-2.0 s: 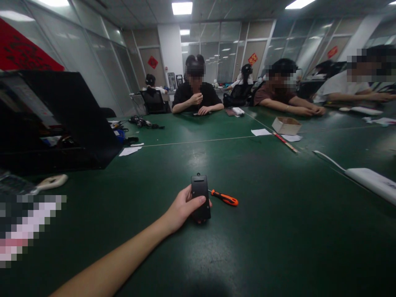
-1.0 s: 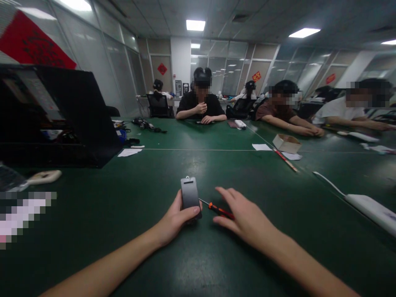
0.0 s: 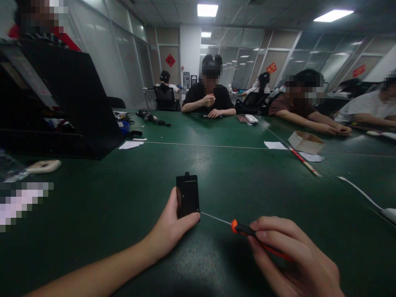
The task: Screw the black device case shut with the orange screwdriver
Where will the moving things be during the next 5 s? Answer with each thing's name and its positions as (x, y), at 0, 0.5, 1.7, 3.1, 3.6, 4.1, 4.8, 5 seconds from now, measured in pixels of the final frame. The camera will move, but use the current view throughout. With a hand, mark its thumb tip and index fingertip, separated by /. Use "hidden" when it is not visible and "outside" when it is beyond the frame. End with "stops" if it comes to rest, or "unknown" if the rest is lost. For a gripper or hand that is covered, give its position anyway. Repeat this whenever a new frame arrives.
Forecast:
black device case: (187, 196) (187, 197) (191, 200) (191, 207) (191, 207) (192, 209) (194, 211) (180, 199)
orange and black screwdriver: (246, 231) (245, 234) (253, 230) (242, 232) (241, 232) (243, 226) (240, 220) (240, 229)
left hand: (200, 211)/(193, 193) (199, 212)/(192, 190) (200, 215)/(196, 193) (199, 221)/(194, 196) (198, 223)/(194, 198) (199, 224)/(196, 199) (197, 213)/(197, 200) (181, 196)/(188, 197)
right hand: (258, 237)/(254, 236) (257, 241)/(250, 240) (259, 240)/(262, 234) (253, 243)/(247, 239) (251, 239)/(247, 232) (254, 231)/(248, 221) (239, 227)/(226, 215) (240, 234)/(229, 216)

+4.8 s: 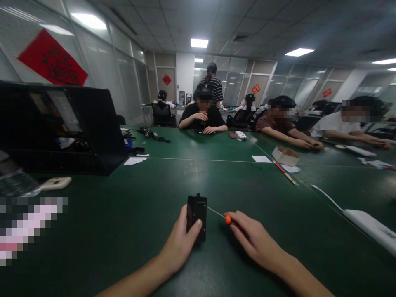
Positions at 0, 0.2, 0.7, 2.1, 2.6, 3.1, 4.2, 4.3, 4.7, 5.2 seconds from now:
black device case: (197, 218) (185, 208) (184, 207) hidden hidden (202, 231) stops
orange and black screwdriver: (233, 222) (233, 227) (222, 247) hidden hidden (223, 237) (224, 237) (223, 238) (224, 237) (219, 235)
smartphone with pink screen: (26, 228) (26, 228) (26, 228) (26, 228) (26, 228) (22, 229) (18, 231) stops
left hand: (200, 218)/(199, 209) (187, 205)/(191, 207) (187, 205)/(186, 202) (66, 185)/(75, 179) (31, 202)/(38, 202) (25, 235)/(11, 211) (17, 233)/(12, 210) (8, 231)/(7, 209) outside/(9, 212) unknown
right hand: (232, 228)/(222, 219) (233, 232)/(225, 219) (222, 248)/(216, 237) unknown

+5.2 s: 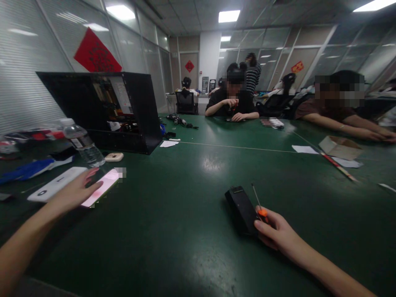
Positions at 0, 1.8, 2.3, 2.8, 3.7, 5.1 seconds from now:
black device case: (242, 211) (241, 218) stops

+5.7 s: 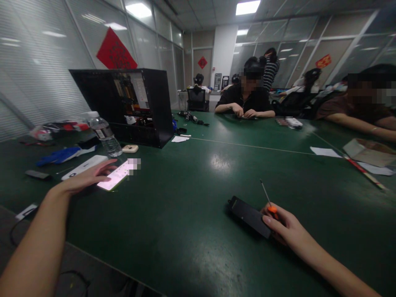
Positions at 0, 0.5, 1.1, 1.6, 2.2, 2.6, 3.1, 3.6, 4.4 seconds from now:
left hand: (113, 176)/(116, 160) (114, 175)/(116, 160) (116, 174)/(117, 161) (117, 172)/(117, 161) (114, 171)/(116, 160) (117, 170)/(117, 162) (122, 170)/(119, 160) stops

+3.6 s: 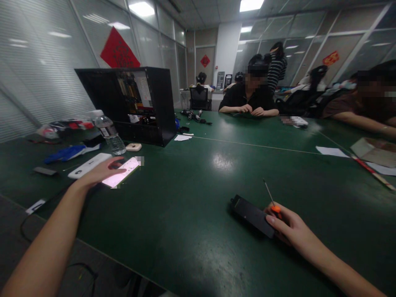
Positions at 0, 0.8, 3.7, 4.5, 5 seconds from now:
black device case: (253, 216) (253, 216) (254, 217) (267, 193) (271, 193)
orange and black screwdriver: (277, 212) (277, 212) (277, 213) (292, 205) (295, 209)
left hand: (127, 168)/(123, 158) (126, 167)/(123, 159) (124, 168)/(123, 157) (233, 182)/(226, 166) (284, 206)/(278, 191)
right hand: (263, 212)/(266, 219) (263, 212)/(267, 219) (262, 214)/(266, 219) (277, 199)/(277, 211) (278, 204)/(269, 200)

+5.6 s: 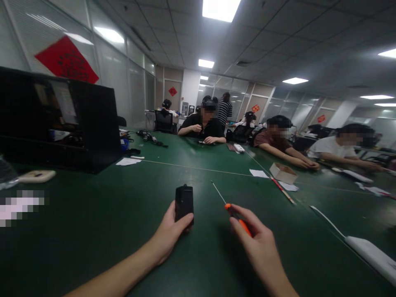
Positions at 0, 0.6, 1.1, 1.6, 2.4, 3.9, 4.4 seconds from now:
black device case: (184, 207) (184, 208) (186, 212) (188, 214) (190, 217) stops
orange and black screwdriver: (233, 213) (230, 245) (231, 244) (235, 229) (231, 227) (233, 238) (231, 237)
left hand: (195, 213)/(191, 204) (192, 210)/(189, 209) (195, 219)/(190, 211) (195, 226)/(188, 205) (195, 234)/(192, 207) (197, 232)/(194, 209) (197, 226)/(194, 213)
right hand: (231, 217)/(230, 209) (233, 250)/(235, 250) (234, 246)/(240, 247) (238, 221)/(243, 221) (235, 213)/(237, 220) (238, 246)/(241, 243) (235, 245)/(237, 242)

